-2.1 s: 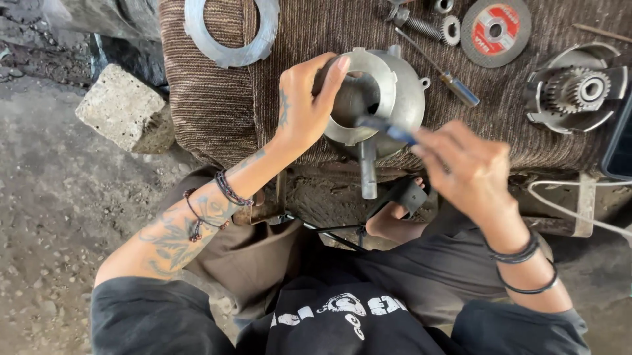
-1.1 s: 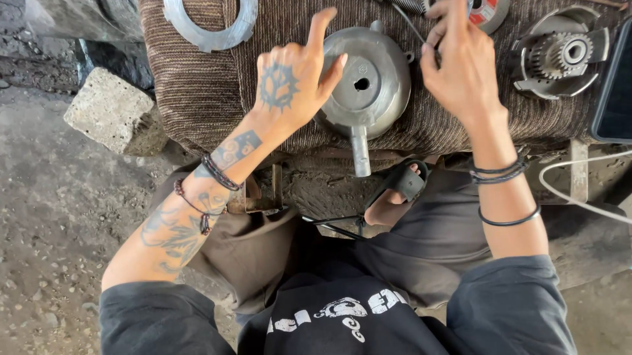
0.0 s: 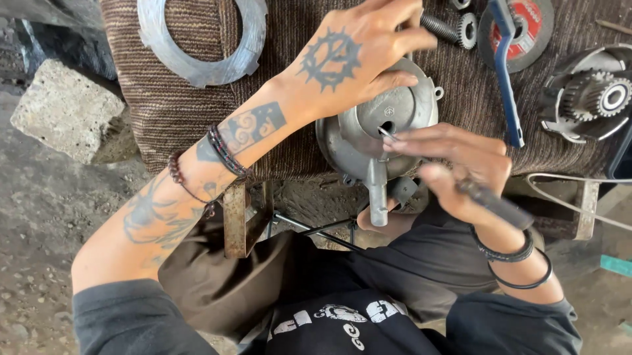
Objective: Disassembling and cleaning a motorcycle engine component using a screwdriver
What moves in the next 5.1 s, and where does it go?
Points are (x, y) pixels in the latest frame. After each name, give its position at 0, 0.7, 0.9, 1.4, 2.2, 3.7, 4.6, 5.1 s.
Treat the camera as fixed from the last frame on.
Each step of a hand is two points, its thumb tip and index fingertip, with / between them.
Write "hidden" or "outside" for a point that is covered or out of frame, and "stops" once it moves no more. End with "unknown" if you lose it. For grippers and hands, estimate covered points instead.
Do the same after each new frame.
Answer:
dull steel clutch plate ring: (383, 110) (387, 114) (388, 112) (388, 114) (388, 113) (389, 111) (393, 118) (399, 116)
blue-handled screwdriver: (459, 182) (452, 208) (454, 206) (457, 206) (454, 212) (430, 229) (524, 180) (500, 202)
left hand: (415, 84)/(426, 46) (407, 82)/(404, 69) (410, 82)/(404, 69) (407, 80)/(405, 69) (405, 81)/(402, 72) (415, 78)/(403, 72) (423, 88)/(390, 65) (402, 85)/(347, 83)
right hand: (423, 173)/(400, 151) (401, 162)/(403, 165) (402, 162)/(410, 169) (399, 162)/(406, 171) (393, 167)/(407, 179) (389, 172)/(394, 180) (476, 116)/(475, 119) (464, 164)/(443, 148)

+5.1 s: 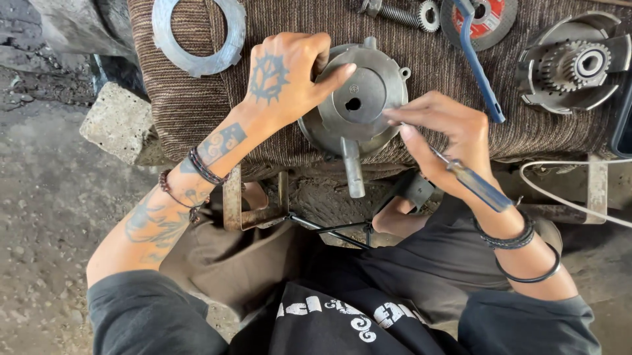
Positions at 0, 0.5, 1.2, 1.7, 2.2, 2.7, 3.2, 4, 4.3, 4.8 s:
blue-handled screwdriver: (449, 164) (419, 173) (404, 188) (402, 187) (401, 178) (458, 77) (435, 58) stops
left hand: (357, 66)/(312, 70) (377, 71)/(373, 41) (362, 52)/(367, 43) (365, 53)/(369, 45) (365, 54)/(370, 47) (363, 56)/(366, 47) (345, 63)/(336, 51) (343, 63)/(344, 47) stops
right hand: (403, 125)/(386, 114) (374, 140)/(380, 144) (374, 140)/(380, 156) (375, 140)/(381, 153) (377, 133)/(382, 146) (449, 45)/(451, 34) (457, 46)/outside (490, 27)/(507, 9) (503, 43)/(526, 15) (457, 51)/(499, 17)

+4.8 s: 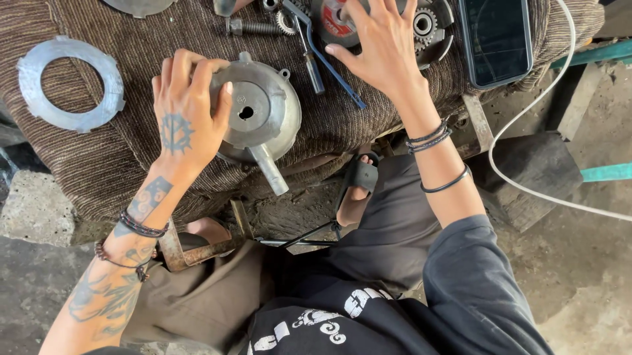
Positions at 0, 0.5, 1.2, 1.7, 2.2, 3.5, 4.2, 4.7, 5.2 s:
grinding disc with red label: (342, 17) (346, 10) (287, 129) (302, 121) (306, 124) (309, 132) (313, 120) (302, 125) (299, 126)
left hand: (228, 83)/(222, 68) (225, 83)/(206, 81) (230, 85)/(198, 107) (233, 84)/(200, 112) (227, 93)/(199, 125) (222, 96)/(232, 80) (192, 83)/(147, 59) (133, 90)/(88, 62) (100, 89)/(77, 49)
right hand: (327, 45)/(347, 10) (324, 40)/outside (265, 169)/(259, 136) (276, 159)/(270, 127) (280, 163)/(273, 127) (283, 165)/(275, 135) (287, 153)/(281, 126) (283, 158)/(276, 126) (283, 157)/(279, 128)

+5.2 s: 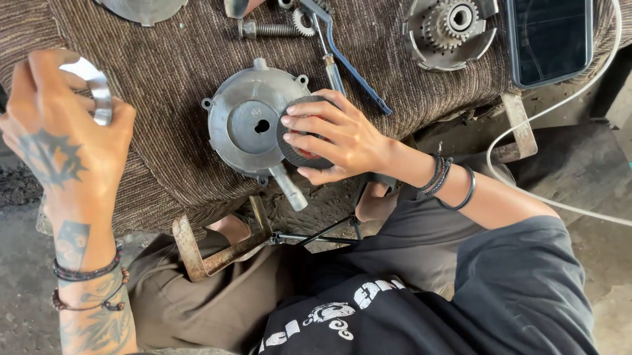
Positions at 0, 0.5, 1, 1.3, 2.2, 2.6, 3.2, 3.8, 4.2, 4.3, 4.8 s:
dull steel clutch plate ring: (253, 125) (253, 125) (255, 124) (255, 123) (252, 115) (253, 113) (253, 116) (250, 114) (252, 124) (250, 125) (244, 138)
shiny steel clutch plate ring: (77, 91) (161, 68) stops
grinding disc with red label: (312, 132) (310, 131) (307, 153) (310, 150) (315, 138) (313, 133) (303, 155) (316, 116) (323, 126) (312, 144) (300, 138)
left hand: (105, 104)/(76, 66) (186, 100)/(196, 76) (237, 94)/(240, 79) (237, 94)/(238, 80) (227, 93)/(207, 92) (227, 91)/(206, 100) (227, 92)/(206, 103) (224, 101)/(208, 105) (224, 109)/(197, 131) (239, 106)/(195, 109) (258, 122)/(237, 97)
right hand: (295, 169)/(289, 139) (295, 165)/(286, 136) (296, 179)/(287, 152) (295, 177)/(290, 150) (298, 166)/(294, 139) (290, 166)/(292, 140) (288, 168)/(281, 149) (299, 149)/(299, 127) (307, 163)/(299, 128) (299, 183)/(291, 145) (290, 177)/(272, 137)

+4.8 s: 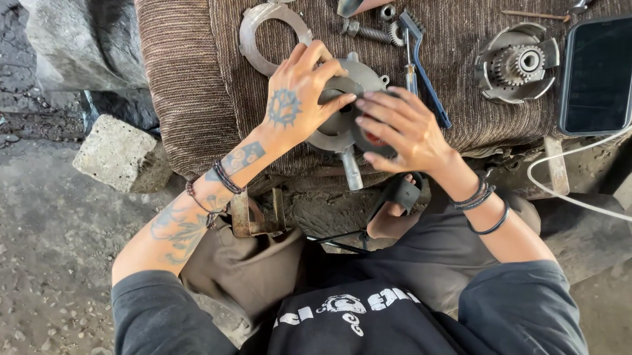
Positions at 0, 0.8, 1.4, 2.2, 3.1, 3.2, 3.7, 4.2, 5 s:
grinding disc with red label: (382, 124) (376, 135) (383, 130) (390, 119) (397, 118) (386, 131) (387, 127) (388, 123) (433, 80)
left hand: (360, 98)/(337, 77) (351, 83)/(321, 76) (350, 83)/(320, 76) (347, 81)/(319, 73) (337, 76)/(307, 69) (337, 75)/(307, 68) (335, 75)/(309, 70) (332, 76)/(309, 65) (330, 76)/(311, 62)
right hand: (362, 157)/(357, 118) (358, 155)/(357, 135) (361, 148)/(361, 131) (363, 145)/(364, 128) (371, 136)/(372, 119) (361, 154)/(360, 136) (361, 151)/(361, 134) (362, 148)/(363, 134) (403, 91)/(414, 66)

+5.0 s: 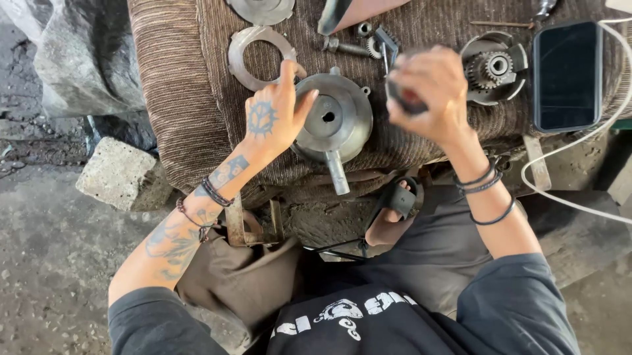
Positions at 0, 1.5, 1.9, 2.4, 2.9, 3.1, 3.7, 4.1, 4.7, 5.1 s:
dull steel clutch plate ring: (324, 115) (293, 130) (241, 156) (233, 158) (258, 146) (263, 148) (239, 160) (239, 150) (239, 156) (208, 151)
blue-handled wire brush: (390, 47) (397, 92) (202, 137) (278, 110) (290, 179) (257, 173) (303, 84) (286, 154) (287, 174) (261, 192)
grinding disc with red label: (410, 87) (424, 57) stops
left hand: (316, 88)/(297, 77) (262, 113)/(296, 111) (173, 144)/(241, 113) (191, 215)/(236, 97) (265, 221)/(268, 100) (272, 223)/(271, 102) (183, 198)/(284, 110) (208, 187)/(247, 91) (225, 211)/(243, 98) (189, 193)/(228, 90)
right hand: (383, 98)/(392, 75) (343, 105)/(346, 112) (270, 134)/(262, 94) (347, 129)/(345, 95) (338, 171)/(346, 186) (324, 173)/(312, 170) (351, 102)/(342, 107) (324, 167)/(332, 161) (332, 182)/(333, 166) (303, 200)/(302, 183)

